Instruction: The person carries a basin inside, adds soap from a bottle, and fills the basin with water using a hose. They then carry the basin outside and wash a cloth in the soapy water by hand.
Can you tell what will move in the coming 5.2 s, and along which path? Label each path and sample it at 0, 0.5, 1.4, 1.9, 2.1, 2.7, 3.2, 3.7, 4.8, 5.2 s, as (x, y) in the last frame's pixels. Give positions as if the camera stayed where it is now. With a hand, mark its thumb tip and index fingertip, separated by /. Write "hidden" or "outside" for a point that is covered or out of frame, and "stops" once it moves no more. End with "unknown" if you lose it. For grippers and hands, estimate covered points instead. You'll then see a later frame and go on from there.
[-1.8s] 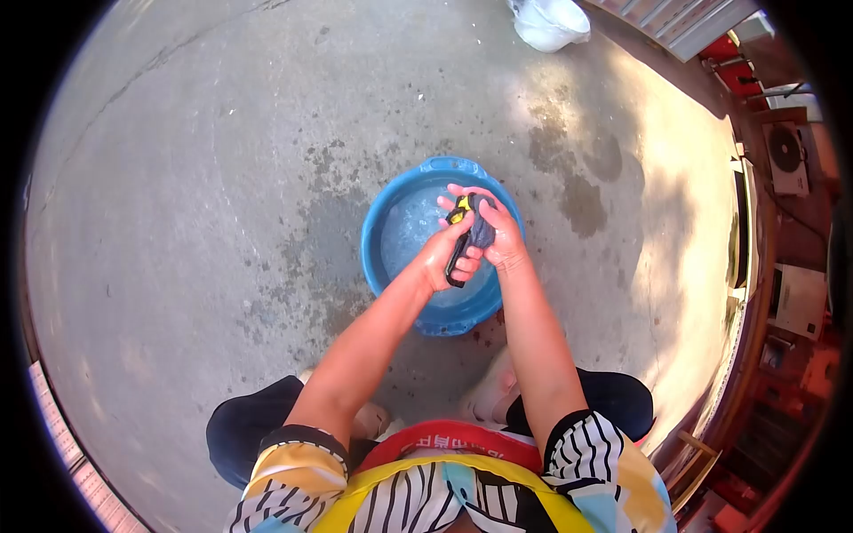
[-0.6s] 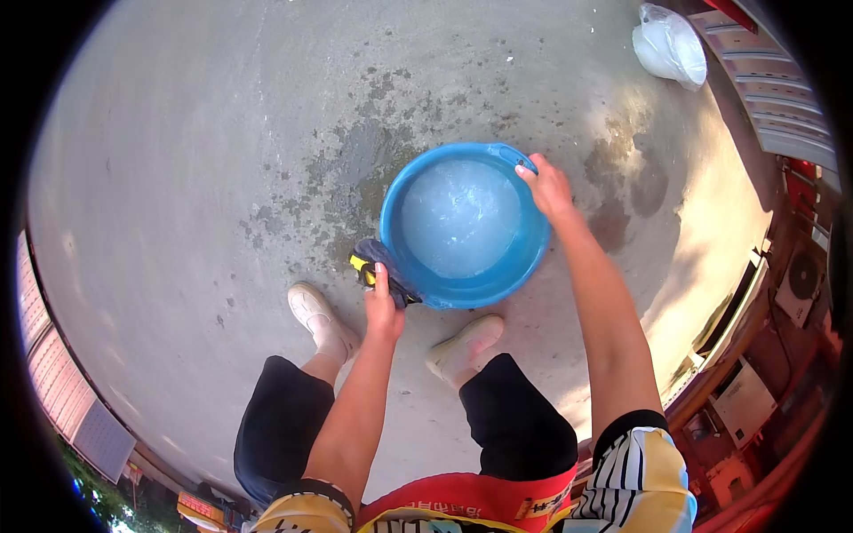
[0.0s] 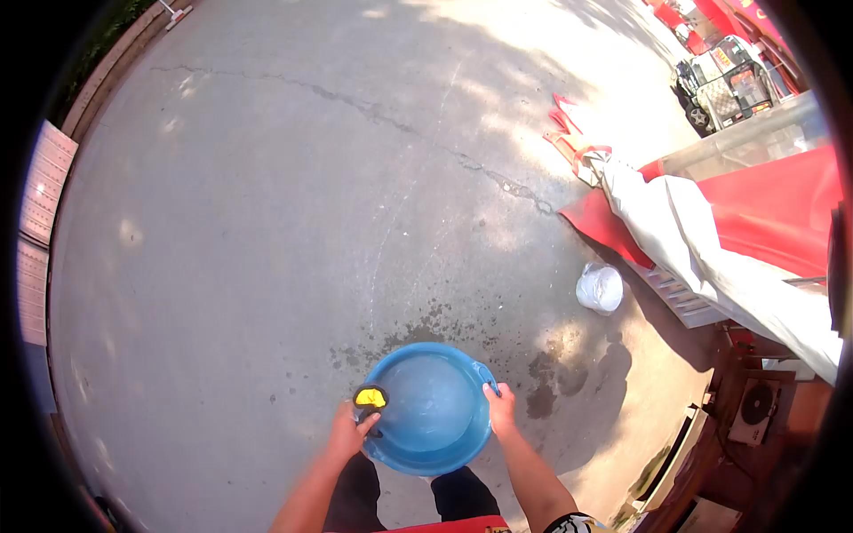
blue plastic basin: (426, 408) (210, 204) (257, 97) outside outside outside (162, 50) (102, 130) hidden hidden
gray and yellow cloth: (369, 402) (147, 277) (185, 125) outside outside (182, 17) (162, 29) (83, 121) hidden hidden
left hand: (376, 419)/(363, 408) (158, 286)/(157, 276) (192, 115)/(195, 135) outside outside (176, 10)/(176, 29) (150, 26)/(156, 45) (83, 117)/(75, 138) unknown
right hand: (486, 388)/(489, 392) (306, 112)/(331, 113) (273, 101)/(277, 109) outside outside outside (182, 38)/(176, 49) (123, 110)/(125, 115) (73, 435)/(78, 438) unknown

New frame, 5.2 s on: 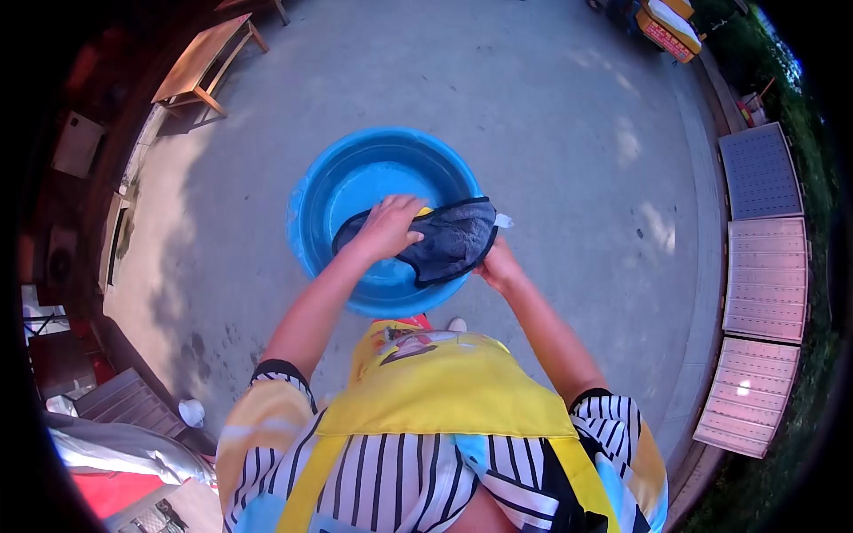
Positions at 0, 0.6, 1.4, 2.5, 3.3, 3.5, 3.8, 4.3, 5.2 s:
blue plastic basin: (386, 220) (383, 110) (400, 29) (353, 57) (314, 38) (286, 42) (254, 56) (175, 103) (109, 128)
gray and yellow cloth: (433, 240) (389, 110) (420, 20) (363, 60) (319, 38) (287, 43) (254, 58) (182, 108) (118, 134)
left hand: (417, 237)/(419, 207) (381, 86)/(389, 74) (415, 10)/outside (322, 79)/(320, 78) (294, 62)/(291, 65) (268, 65)/(267, 68) (240, 79)/(241, 82) (167, 124)/(167, 127) (102, 143)/(103, 144)
right hand: (467, 244)/(461, 241) (448, 117)/(447, 117) (450, 28)/(447, 31) (515, 103)/(518, 109) (426, 49)/(427, 52) (344, 4)/(343, 5) (254, 54)/(243, 58) (172, 111)/(168, 118) (117, 135)/(113, 136)

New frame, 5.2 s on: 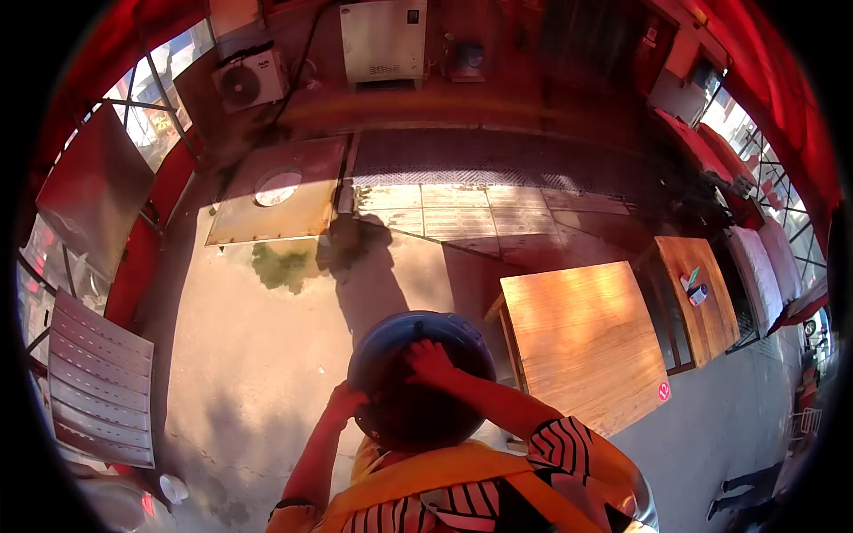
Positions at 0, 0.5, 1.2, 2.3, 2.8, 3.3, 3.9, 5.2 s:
blue plastic basin: (421, 381) (419, 190) (431, 97) (479, 70) (479, 78) (476, 84) stops
gray and yellow cloth: (416, 389) (418, 205) (429, 106) (479, 77) (478, 84) (475, 89) stops
yellow dish soap bottle: hidden hidden (423, 72) (423, 72) (423, 72) (423, 72) (420, 69) (434, 51)
left hand: (369, 400)/(371, 386) (384, 193)/(385, 190) (416, 89)/(416, 90) (445, 50)/(444, 52) (428, 52)/(426, 52) (422, 56)/(420, 56) (420, 57)/(418, 57) (438, 42)/(435, 41)
right hand: (414, 381)/(407, 352) (444, 158)/(446, 152) (456, 95)/(458, 104) (487, 75)/(488, 75) (483, 82)/(483, 83) (480, 88)/(481, 89) (482, 93)/(482, 96) (478, 87)/(477, 90)

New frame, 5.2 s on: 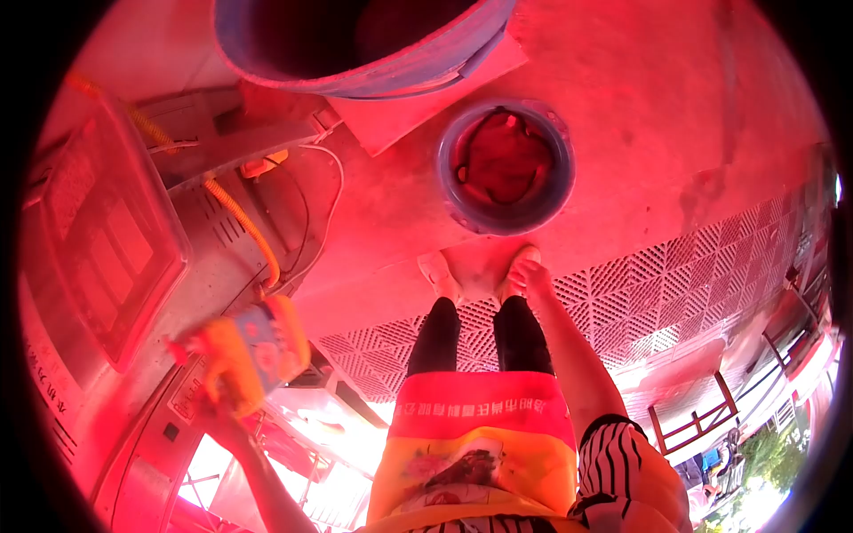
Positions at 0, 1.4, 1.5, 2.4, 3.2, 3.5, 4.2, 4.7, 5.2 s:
blue plastic basin: (505, 167) (505, 167) (505, 167) (505, 167) (505, 167) (505, 167) (502, 163) (538, 231) (640, 307)
gray and yellow cloth: (504, 159) (504, 159) (504, 159) (504, 159) (504, 159) (504, 159) (503, 155) (533, 226) (606, 249)
yellow dish soap bottle: (251, 352) (474, 222) (474, 220) (433, 244) (202, 196) (219, 116) (246, 104) stops
left hand: (223, 392)/(210, 382) (506, 230)/(508, 208) (506, 230)/(507, 204) (418, 270)/(407, 243) (183, 254)/(166, 247) (211, 146)/(197, 134) (216, 136)/(207, 128) (212, 279)/(216, 268) (496, 385)/(496, 357)
right hand: (518, 263)/(515, 261) (540, 183)/(523, 192) (542, 182)/(523, 190) (540, 202)/(510, 206) (494, 252)/(490, 254) (507, 260)/(503, 264) (513, 217)/(513, 215) (558, 301)/(556, 299) (666, 400)/(668, 387)

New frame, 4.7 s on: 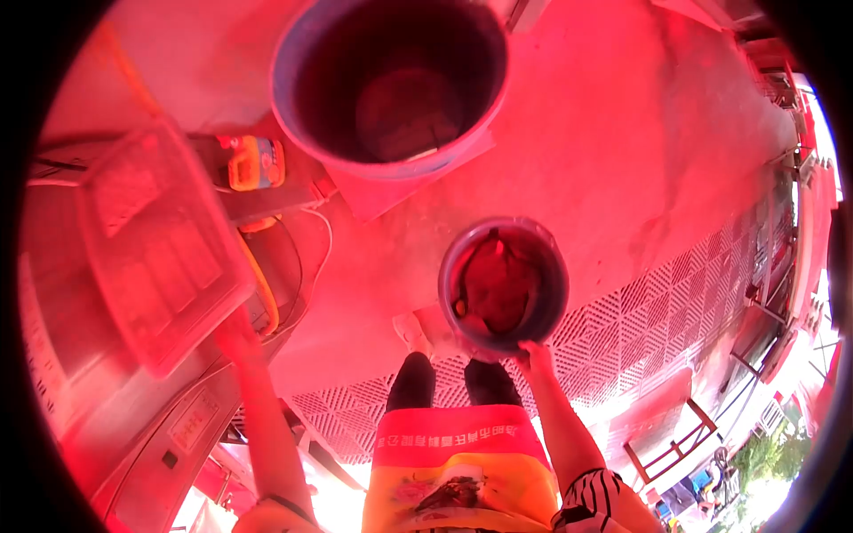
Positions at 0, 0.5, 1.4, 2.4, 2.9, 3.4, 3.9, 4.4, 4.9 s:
blue plastic basin: (504, 286) (577, 311) outside outside outside outside outside outside outside
gray and yellow cloth: (498, 284) (555, 286) (475, 60) (438, 23) (454, 53) (460, 44) (488, 64) (465, 72) (438, 68)
left hand: (220, 319)/(223, 310) (488, 385)/(485, 367) (312, 131)/(327, 123) (230, 121)/(263, 91) (270, 157)/(297, 128) (275, 128)/(295, 112) (305, 146)/(318, 127) (292, 158)/(303, 134) (279, 148)/(295, 124)
right hand: (523, 343)/(521, 342) (617, 383)/(617, 375) unknown

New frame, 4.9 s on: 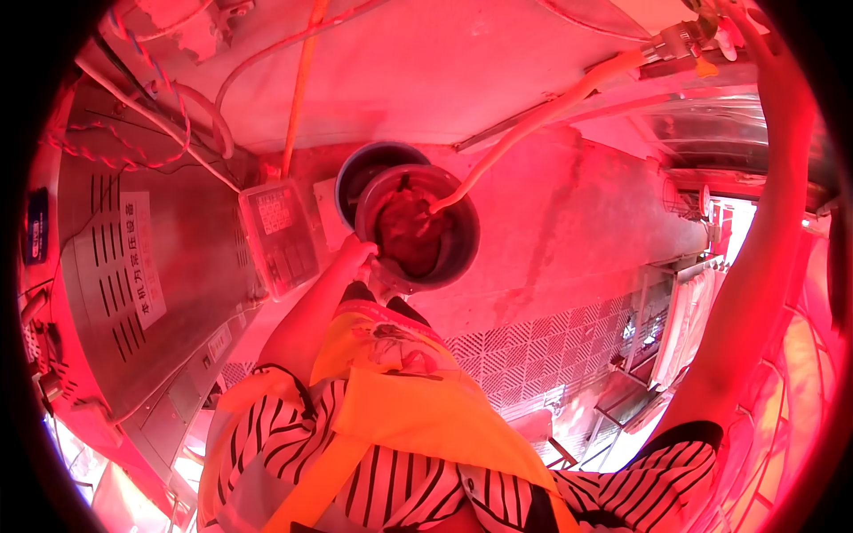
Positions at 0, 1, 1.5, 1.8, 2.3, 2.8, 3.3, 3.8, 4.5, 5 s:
blue plastic basin: (417, 227) (462, 256) (544, 275) (584, 309) (578, 361) (525, 422) (439, 515) outside outside outside
gray and yellow cloth: (411, 232) (459, 256) (543, 274) (584, 307) (579, 358) (526, 420) (438, 514) outside outside outside
metal faucet handle: (717, 21) outside hidden hidden hidden hidden hidden hidden hidden hidden
left hand: (376, 249)/(375, 240) (418, 253)/(416, 250) (516, 258)/(515, 254) (574, 283)/(575, 280) (579, 338)/(580, 336) (527, 408)/(528, 405) (450, 507)/(450, 506) outside outside outside

